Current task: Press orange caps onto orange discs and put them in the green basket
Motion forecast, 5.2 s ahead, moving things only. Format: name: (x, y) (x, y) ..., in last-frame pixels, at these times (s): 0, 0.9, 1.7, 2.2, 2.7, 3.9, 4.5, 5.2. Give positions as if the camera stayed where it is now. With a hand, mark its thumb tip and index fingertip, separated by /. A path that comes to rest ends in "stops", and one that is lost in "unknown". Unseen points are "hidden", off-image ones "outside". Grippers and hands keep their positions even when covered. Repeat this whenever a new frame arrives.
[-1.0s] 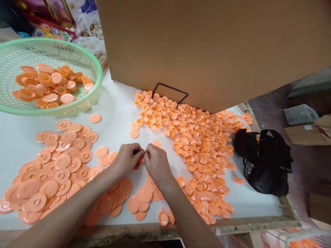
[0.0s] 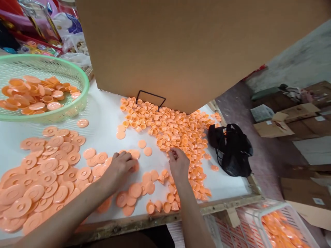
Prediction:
orange disc: (134, 166) (132, 157) (131, 159) (133, 162) hidden hidden hidden hidden
orange cap: (170, 152) (134, 158) (132, 159) (134, 164) hidden hidden hidden hidden
orange disc: hidden hidden hidden hidden (123, 161) (133, 165) (132, 162) (16, 72)
orange cap: hidden hidden hidden (159, 143) (158, 147) (137, 166) (134, 162) hidden
left hand: (133, 167)/(135, 171) (130, 159)/(134, 157) (134, 159)/(133, 159) (132, 165)/(134, 159) (66, 102)/(59, 95) (136, 166)/(134, 166) (134, 163)/(133, 164) (23, 91)/(3, 79)
right hand: (170, 151)/(168, 149) (138, 158)/(137, 163) (137, 158)/(134, 162) (160, 146)/(158, 143) (160, 150)/(157, 150) (141, 164)/(141, 166) (138, 164)/(136, 167) (161, 158)/(155, 156)

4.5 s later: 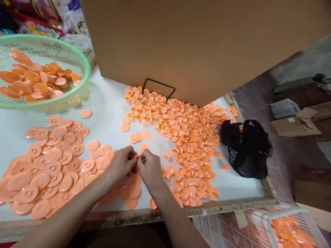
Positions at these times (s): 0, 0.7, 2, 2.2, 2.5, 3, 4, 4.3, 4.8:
orange disc: (137, 156) (13, 56) (13, 56) (13, 56) (13, 56) (13, 56) hidden hidden hidden
orange disc: hidden (126, 165) (130, 144) (131, 144) (130, 147) (130, 162) hidden hidden hidden
orange cap: hidden (162, 156) (131, 143) (131, 144) (131, 149) (129, 159) hidden hidden hidden
left hand: (138, 158)/(138, 160) (18, 77)/outside (128, 145)/(130, 148) (127, 146)/(131, 147) (128, 147)/(128, 143) (130, 165)/(131, 159) (56, 105)/(54, 94) (116, 160)/(116, 139) (129, 167)/(133, 150)
right hand: (143, 159)/(141, 162) (167, 155)/(161, 152) (133, 146)/(131, 147) (132, 145)/(132, 148) (134, 147)/(130, 148) (134, 163)/(129, 154) (148, 156)/(143, 154) (146, 158)/(143, 153) (164, 138)/(162, 131)

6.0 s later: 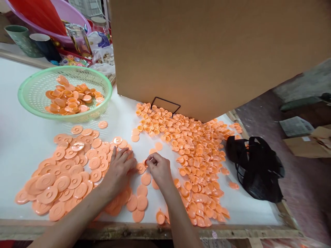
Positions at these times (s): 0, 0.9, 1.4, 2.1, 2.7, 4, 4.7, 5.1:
orange disc: (141, 167) (140, 166) (73, 103) hidden hidden hidden hidden hidden
orange cap: (147, 163) (142, 166) (74, 103) hidden hidden hidden hidden hidden
orange disc: hidden hidden hidden (137, 155) (139, 159) (61, 96) hidden hidden
orange cap: hidden hidden (164, 138) (159, 148) (149, 158) (63, 98) hidden hidden
orange cap: hidden hidden hidden hidden hidden (171, 151) (147, 158) (141, 158)
left hand: (132, 166)/(135, 164) (141, 167)/(139, 173) (71, 109)/(71, 104) (132, 155)/(137, 152) (136, 162)/(141, 153) (64, 102)/(65, 98) (132, 159)/(135, 160) (129, 161)/(136, 156)
right hand: (147, 162)/(146, 162) (145, 169)/(143, 170) (170, 143)/(165, 135) (165, 149)/(163, 143) (152, 156)/(150, 157) (177, 153)/(170, 147) (151, 157)/(149, 158) (144, 157)/(143, 160)

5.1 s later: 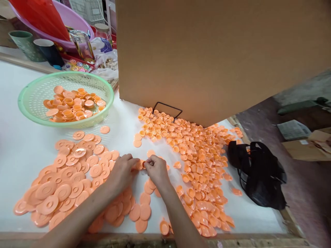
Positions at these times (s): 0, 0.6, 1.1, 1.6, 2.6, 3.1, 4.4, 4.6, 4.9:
orange cap: hidden hidden hidden hidden hidden (173, 182) (154, 202) (155, 189) (150, 187)
left hand: (132, 168)/(139, 162) (137, 165)/(142, 164) (141, 164)/(141, 168) (58, 100)/(45, 88) (135, 179)/(140, 172) (140, 187)/(146, 186) (141, 197)/(144, 180) (141, 187)/(145, 183) (144, 183)/(147, 186)
right hand: (147, 164)/(147, 166) (145, 164)/(145, 166) (144, 164)/(143, 166) (153, 197)/(146, 197) (178, 170)/(175, 164) (174, 181)/(174, 185) (157, 198)/(155, 201) (158, 187)/(158, 191) (154, 184)/(153, 188)

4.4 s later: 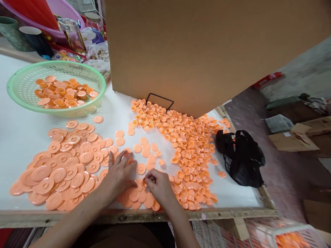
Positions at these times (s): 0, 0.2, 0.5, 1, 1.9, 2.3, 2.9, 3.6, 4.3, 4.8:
orange cap: (145, 180) (147, 170) (142, 168) (142, 165) hidden hidden hidden hidden hidden hidden
orange disc: hidden hidden hidden (127, 152) (131, 164) (132, 165) (133, 161) hidden hidden hidden
orange cap: hidden hidden hidden hidden (156, 162) (135, 166) (134, 161) hidden hidden hidden
orange disc: hidden hidden hidden hidden hidden hidden hidden (118, 137) (134, 160) (136, 160)
orange cap: hidden hidden hidden hidden hidden hidden hidden (161, 158) (137, 161) (137, 160)
left hand: (133, 178)/(137, 163) (133, 169)/(138, 166) (136, 165)/(139, 168) (140, 166)/(140, 171) (128, 167)/(127, 169) (129, 166)/(130, 169) (132, 164)/(131, 167) (117, 143)/(119, 139) (133, 161)/(135, 160) (134, 161)/(137, 162)
right hand: (148, 177)/(146, 179) (149, 168)/(149, 171) (145, 166)/(145, 169) (144, 166)/(141, 169) (158, 163)/(158, 162) (139, 166)/(138, 168) (136, 163)/(133, 166) (164, 157)/(162, 156) (139, 162)/(139, 165) (140, 162)/(137, 162)

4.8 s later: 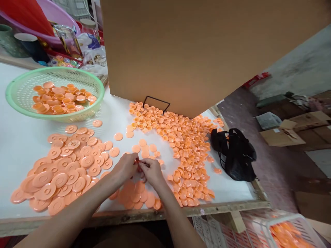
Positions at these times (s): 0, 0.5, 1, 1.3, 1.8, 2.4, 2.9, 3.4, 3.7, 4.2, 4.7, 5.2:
orange disc: hidden (122, 166) (124, 163) (127, 161) (129, 156) (61, 77) hidden hidden hidden hidden hidden hidden
orange cap: hidden (169, 176) (142, 165) (130, 161) (131, 157) (61, 77) hidden hidden hidden hidden hidden hidden
orange disc: hidden hidden hidden hidden hidden hidden (129, 163) (128, 164) (130, 161) (92, 118) hidden hidden
orange cap: hidden hidden hidden hidden hidden (163, 172) (145, 168) (130, 163) (131, 161) (91, 117) hidden hidden
orange disc: hidden hidden hidden hidden hidden hidden hidden hidden hidden (135, 191) (136, 191) (131, 171)
orange cap: hidden hidden hidden hidden hidden hidden hidden hidden hidden (162, 157) (156, 172) (134, 171)
left hand: (135, 163)/(138, 164) (101, 139)/(100, 136) (123, 164)/(126, 161) (127, 162)/(129, 164) (129, 160)/(128, 163) (97, 125)/(97, 123) (126, 167)/(130, 162) (124, 165)/(126, 169) (127, 161)/(127, 164) (90, 123)/(91, 121) (137, 189)/(136, 192) (133, 173)/(133, 171)
right hand: (141, 163)/(138, 164) (172, 175)/(165, 172) (142, 163)/(142, 164) (134, 159)/(134, 161) (132, 159)/(131, 161) (161, 175)/(160, 169) (148, 166)/(144, 163) (133, 162)/(133, 164) (133, 162)/(132, 164) (163, 154)/(161, 148) (158, 167)/(158, 167) (139, 170)/(138, 172)

